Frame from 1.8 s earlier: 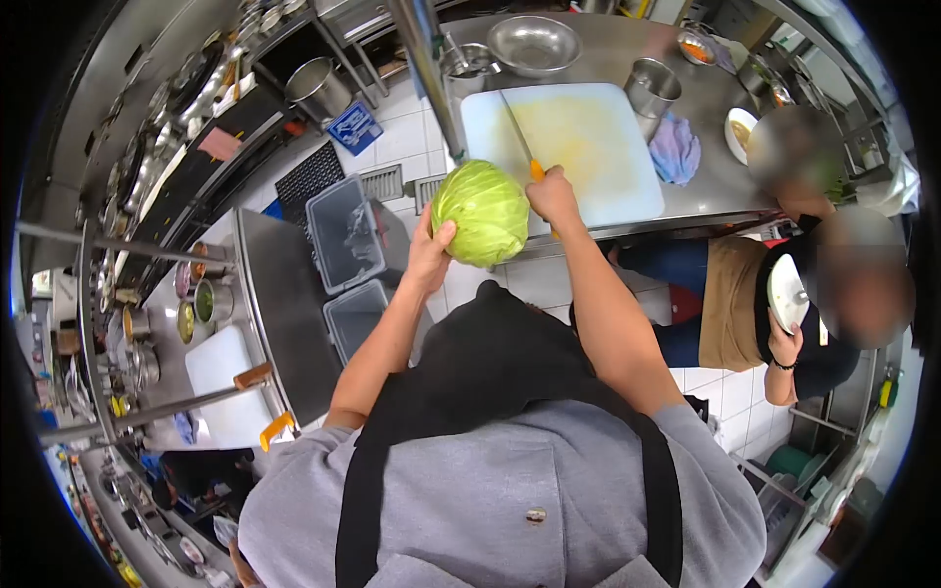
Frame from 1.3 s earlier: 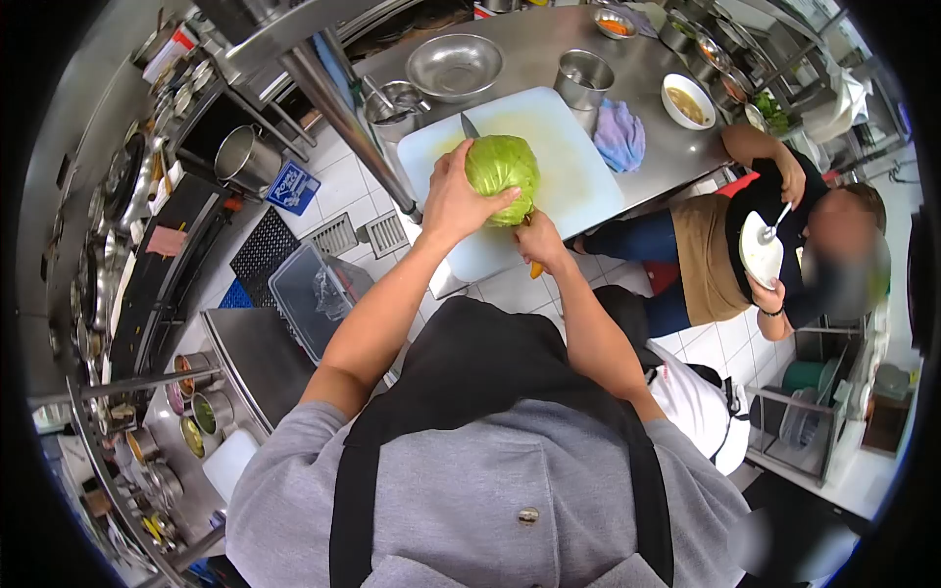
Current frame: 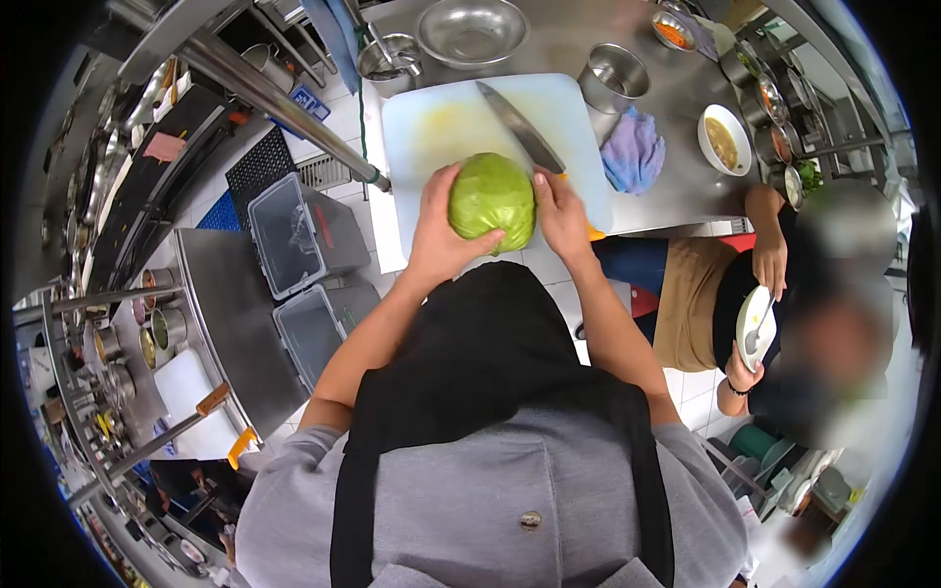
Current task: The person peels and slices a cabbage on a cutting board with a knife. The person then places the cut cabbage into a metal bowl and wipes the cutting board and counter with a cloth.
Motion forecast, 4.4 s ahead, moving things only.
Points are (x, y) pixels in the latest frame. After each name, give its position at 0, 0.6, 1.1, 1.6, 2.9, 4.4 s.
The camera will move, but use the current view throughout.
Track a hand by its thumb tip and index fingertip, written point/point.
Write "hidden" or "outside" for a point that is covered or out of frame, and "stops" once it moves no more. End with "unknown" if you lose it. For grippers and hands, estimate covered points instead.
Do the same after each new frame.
green cabbage head: (491, 203) (459, 195) (458, 187) (457, 185) (458, 190) (460, 156)
left hand: (495, 232)/(455, 163) (452, 235)/(415, 171) (419, 165)/(418, 164) (410, 159)/(409, 163) (440, 193)/(438, 181) (460, 153)/(441, 103)
right hand: (536, 184)/(543, 168) (508, 190)/(496, 159) (494, 155)/(474, 136) (495, 153)/(477, 134) (495, 152)/(466, 144) (586, 199)/(584, 201)

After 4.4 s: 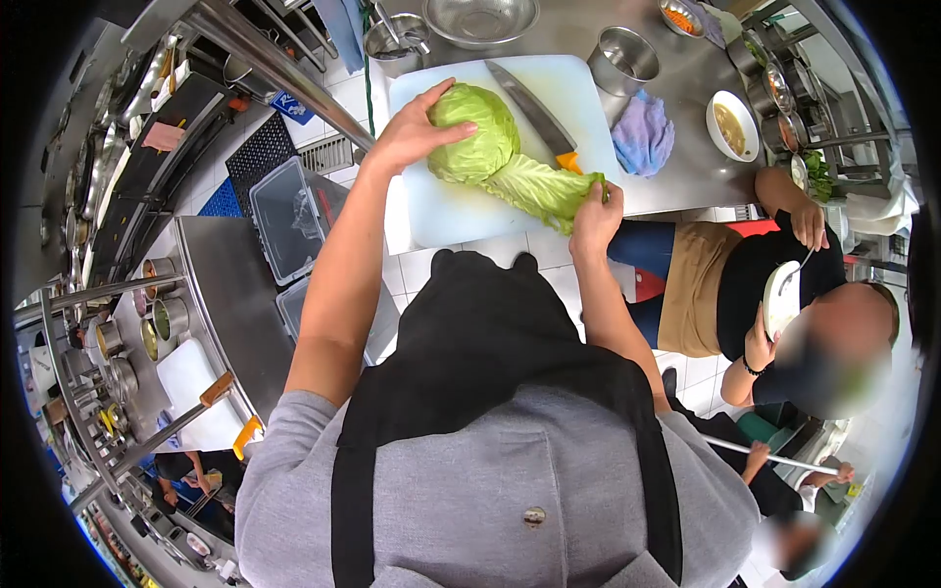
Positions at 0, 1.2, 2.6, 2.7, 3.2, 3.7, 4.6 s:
green cabbage head: (472, 134) (496, 158) (468, 113) (471, 113) (448, 144) (430, 159) (481, 126)
outer cabbage leaf: (544, 191) (539, 163) (440, 238) (412, 292) (315, 267) (250, 316) hidden
left hand: (474, 131)/(452, 81) (494, 192)/(480, 115) (480, 65)/(450, 68) (489, 58)/(459, 64) (511, 139)/(491, 98) (468, 142)/(468, 131) (498, 83)/(480, 62)
right hand: (598, 179)/(596, 181) (568, 141)/(561, 144) (447, 256)/(447, 242) (429, 291)/(422, 267) (321, 281)/(324, 252) (261, 331)/(247, 319) (562, 180)/(582, 156)

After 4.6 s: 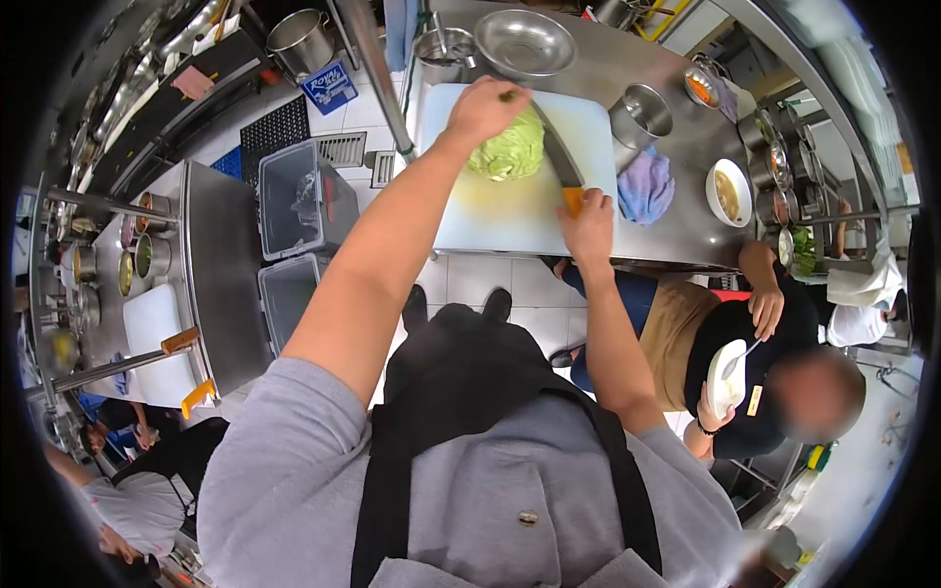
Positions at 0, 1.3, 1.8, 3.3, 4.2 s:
green cabbage head: (506, 143) (490, 161) (492, 165) (502, 157) (495, 161)
orange-handled chef's knife: (566, 172) (556, 203) (550, 204) (501, 166) (502, 179)
left hand: (531, 107)/(519, 87) (473, 134)/(459, 122) (474, 143)/(474, 130) (503, 147)/(510, 111) (506, 141)/(509, 119)
right hand: (567, 209)/(589, 191) (546, 233)/(557, 220) (558, 245)/(568, 244) (497, 196)/(497, 194) (506, 198)/(512, 190)

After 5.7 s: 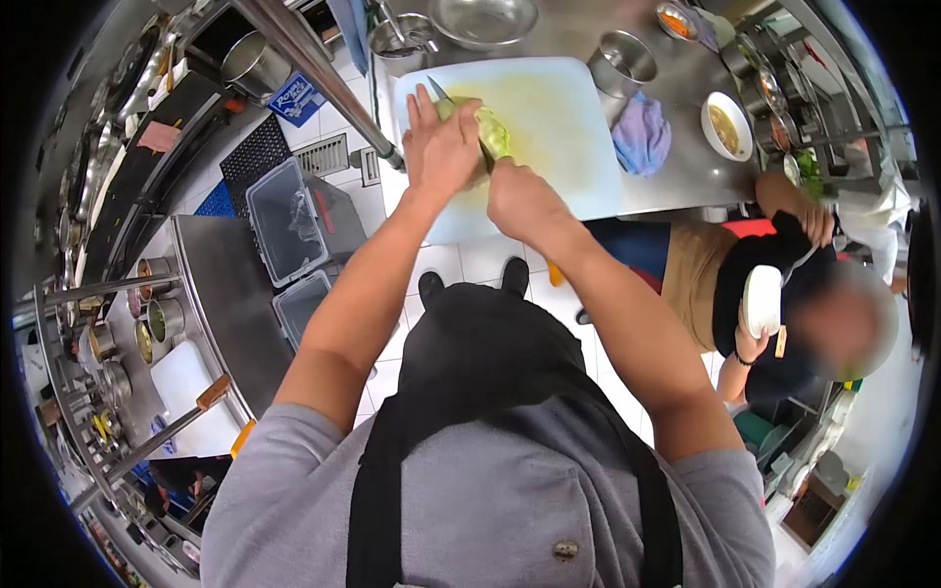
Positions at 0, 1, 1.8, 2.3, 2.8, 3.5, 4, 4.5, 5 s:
green cabbage head: (473, 138) (469, 139) (460, 146) (465, 156) (473, 157) (481, 155) (482, 156) (473, 152) (477, 149)
orange-handled chef's knife: (487, 159) (501, 196) (528, 176) (519, 186) (522, 189) (503, 170) (499, 174) (537, 199) (562, 137)
left hand: (469, 114)/(474, 101) (462, 109)/(468, 97) (406, 151)/(410, 127) (449, 130)/(436, 122) (464, 137)/(457, 123) (472, 134)/(460, 120) (466, 134)/(456, 119) (466, 129)/(440, 110) (486, 138)/(426, 118)
right hand: (505, 200)/(505, 199) (518, 241)/(526, 232) (543, 214)/(548, 208) (536, 231)/(547, 229) (542, 245)/(549, 237) (506, 207)/(515, 199) (507, 213)/(513, 205) (568, 253)/(571, 247) (550, 162)/(570, 140)

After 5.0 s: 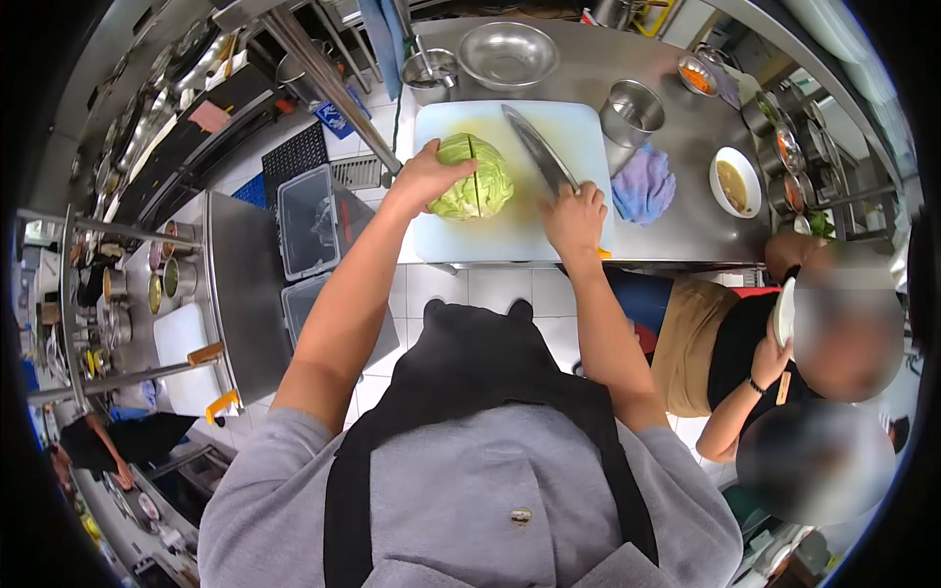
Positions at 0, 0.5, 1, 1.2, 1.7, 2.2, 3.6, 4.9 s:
green cabbage head: (470, 176) (473, 174) (478, 175) (479, 172) (470, 181) (468, 170) (584, 55) hidden
orange-handled chef's knife: (560, 178) (559, 183) (559, 183) (559, 183) (559, 183) (559, 183) (559, 183) (507, 257)
cabbage wedge: (454, 173) (456, 170) (462, 168) (465, 160) (465, 132) (446, 66) (463, 162) (479, 205)
left hand: (476, 166)/(432, 145) (470, 171)/(428, 142) (473, 207)/(459, 135) (474, 200)/(459, 136) (465, 151)/(459, 109) (441, 70)/(422, 54) (474, 179)/(444, 170) (488, 168)/(485, 159)
right hand: (540, 199)/(563, 180) (480, 167)/(496, 132) (479, 172)/(489, 133) (476, 181)/(490, 134) (481, 177)/(497, 129) (488, 175)/(503, 140) (590, 53)/(597, 46) (507, 269)/(511, 277)

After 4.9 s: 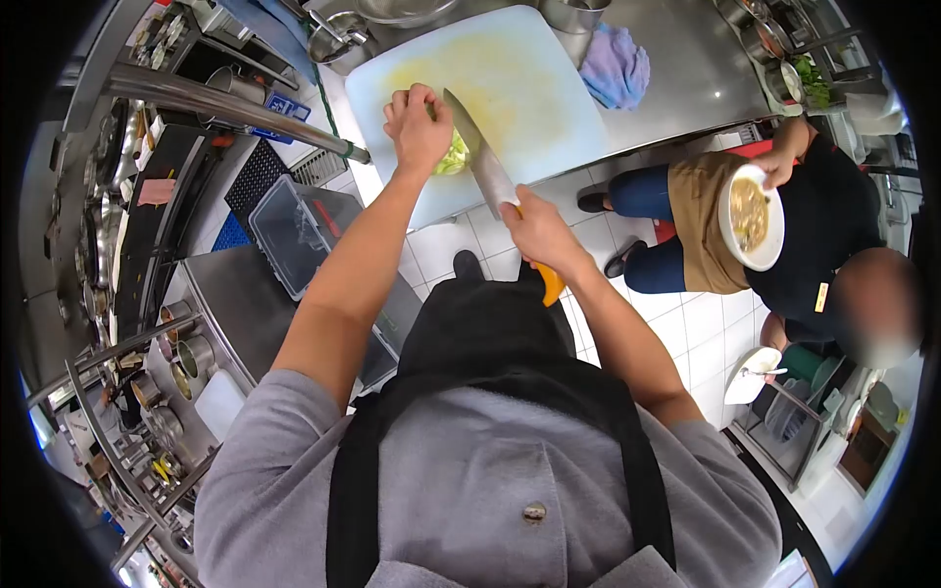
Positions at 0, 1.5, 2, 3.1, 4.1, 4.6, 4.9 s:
orange-handled chef's knife: (498, 191) (516, 240) (560, 207) (568, 172) (556, 166) (527, 151) (531, 138)
cabbage wedge: (447, 148) (422, 121) (411, 108) (460, 113) (496, 131) stops
left hand: (441, 106)/(433, 98) (422, 75)/(412, 70) (484, 157)/(458, 129) (451, 106)/(446, 88) (486, 108)/(492, 98) stops
right hand: (504, 205)/(512, 211) (527, 264)/(547, 266) (567, 225)/(580, 242) (574, 197)/(580, 203) (583, 206)/(588, 198) (543, 174)/(545, 170) (557, 174)/(559, 168)

